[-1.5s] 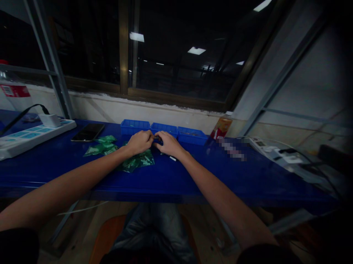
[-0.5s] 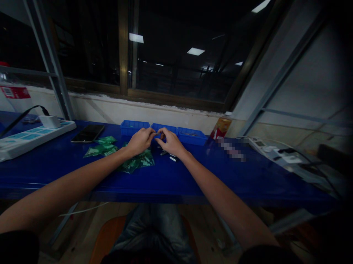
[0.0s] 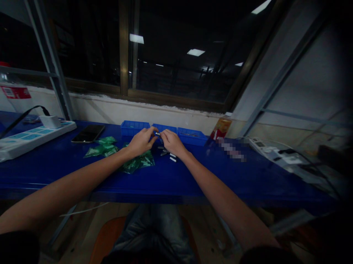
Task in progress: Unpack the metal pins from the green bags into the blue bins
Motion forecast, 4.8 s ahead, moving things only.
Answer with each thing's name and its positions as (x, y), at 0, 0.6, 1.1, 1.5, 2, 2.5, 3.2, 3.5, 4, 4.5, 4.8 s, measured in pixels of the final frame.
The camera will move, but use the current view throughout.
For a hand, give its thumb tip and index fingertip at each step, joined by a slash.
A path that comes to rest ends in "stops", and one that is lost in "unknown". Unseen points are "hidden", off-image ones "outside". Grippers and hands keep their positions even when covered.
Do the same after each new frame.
small metal pin: (157, 133) (157, 133) (158, 133) (157, 133) (157, 134) (157, 132) (177, 129) hidden hidden hidden hidden
small metal pin: hidden hidden hidden hidden hidden hidden hidden (154, 148) (156, 139) (156, 136) (157, 136)
left hand: (157, 137)/(158, 132) (155, 134)/(155, 135) (156, 133)/(155, 136) (157, 134)/(158, 131) (155, 132)/(153, 136) (155, 133)/(155, 134) (160, 152)/(163, 149) (156, 150)/(157, 148) (152, 139)/(154, 138) (156, 137)/(156, 136) (156, 134)/(156, 139)
right hand: (160, 133)/(160, 140) (159, 136)/(158, 136) (158, 137)/(158, 131) (160, 133)/(160, 138) (158, 136)/(156, 135) (158, 136)/(157, 131) (177, 130)/(177, 130) (175, 132)/(175, 130) (157, 142)/(156, 138) (159, 136)/(159, 139) (158, 138)/(158, 134)

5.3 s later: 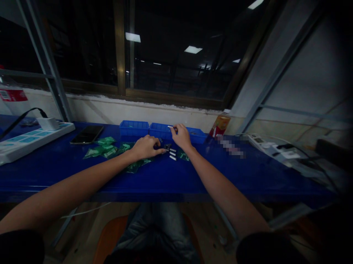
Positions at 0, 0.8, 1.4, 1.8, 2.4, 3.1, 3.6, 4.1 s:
small metal pin: hidden (158, 149) (158, 138) (157, 134) (157, 133) (163, 129) (174, 130) hidden
left hand: (165, 150)/(159, 147) (158, 149)/(156, 149) (155, 136)/(156, 136) (157, 135)/(156, 135) (157, 134)/(158, 132) (161, 140)/(161, 139) (159, 149)/(164, 146) (155, 139)/(158, 139)
right hand: (171, 128)/(171, 130) (159, 139)/(158, 142) (157, 140)/(159, 142) (158, 136)/(159, 136) (160, 132)/(160, 138) (165, 130)/(166, 132) (173, 130)/(174, 131) (168, 135)/(167, 135)

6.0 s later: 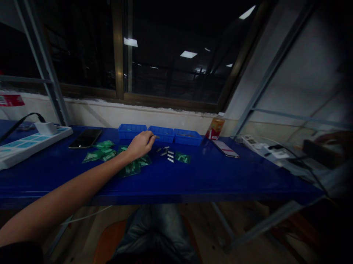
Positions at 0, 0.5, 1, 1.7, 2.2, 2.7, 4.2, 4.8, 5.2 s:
left hand: (156, 137)/(155, 140) (156, 138)/(154, 141) (154, 135)/(154, 138) (153, 140)/(155, 134) (153, 136)/(151, 141) (153, 136)/(153, 137) (159, 155)/(160, 150) (150, 144)/(152, 142) (151, 143)/(152, 142)

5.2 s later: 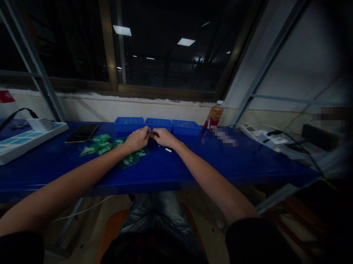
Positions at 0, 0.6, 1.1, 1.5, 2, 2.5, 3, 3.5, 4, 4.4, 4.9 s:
small metal pin: (152, 134) (150, 131) (151, 131) (151, 131) (151, 129) stops
left hand: (149, 135)/(151, 133) (149, 133)/(147, 135) (151, 133)/(148, 132) (149, 131)/(146, 133) (151, 132)/(150, 130) (150, 129)/(148, 129) (149, 128)/(148, 131) (151, 129)/(150, 127) (149, 128)/(148, 129) (150, 128)/(149, 125) (149, 128)/(148, 131)
right hand: (151, 136)/(152, 137) (152, 135)/(150, 130) (152, 129)/(154, 134) (152, 133)/(151, 130) (153, 126)/(154, 132) (153, 128)/(152, 130) (152, 131)/(150, 126) (153, 126)/(153, 131) (152, 129)/(151, 129) (153, 125)/(153, 130) (152, 129)/(150, 128)

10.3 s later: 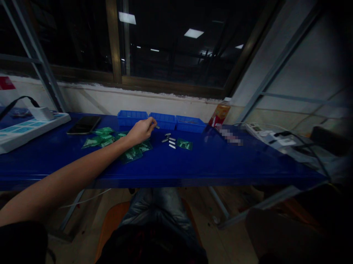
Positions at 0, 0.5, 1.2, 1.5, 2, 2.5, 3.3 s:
left hand: (155, 125)/(156, 125) (155, 126)/(156, 126) (155, 121)/(155, 125) (152, 120)/(149, 128) (155, 126)/(157, 124) (156, 124)/(155, 127) (155, 123)/(154, 127)

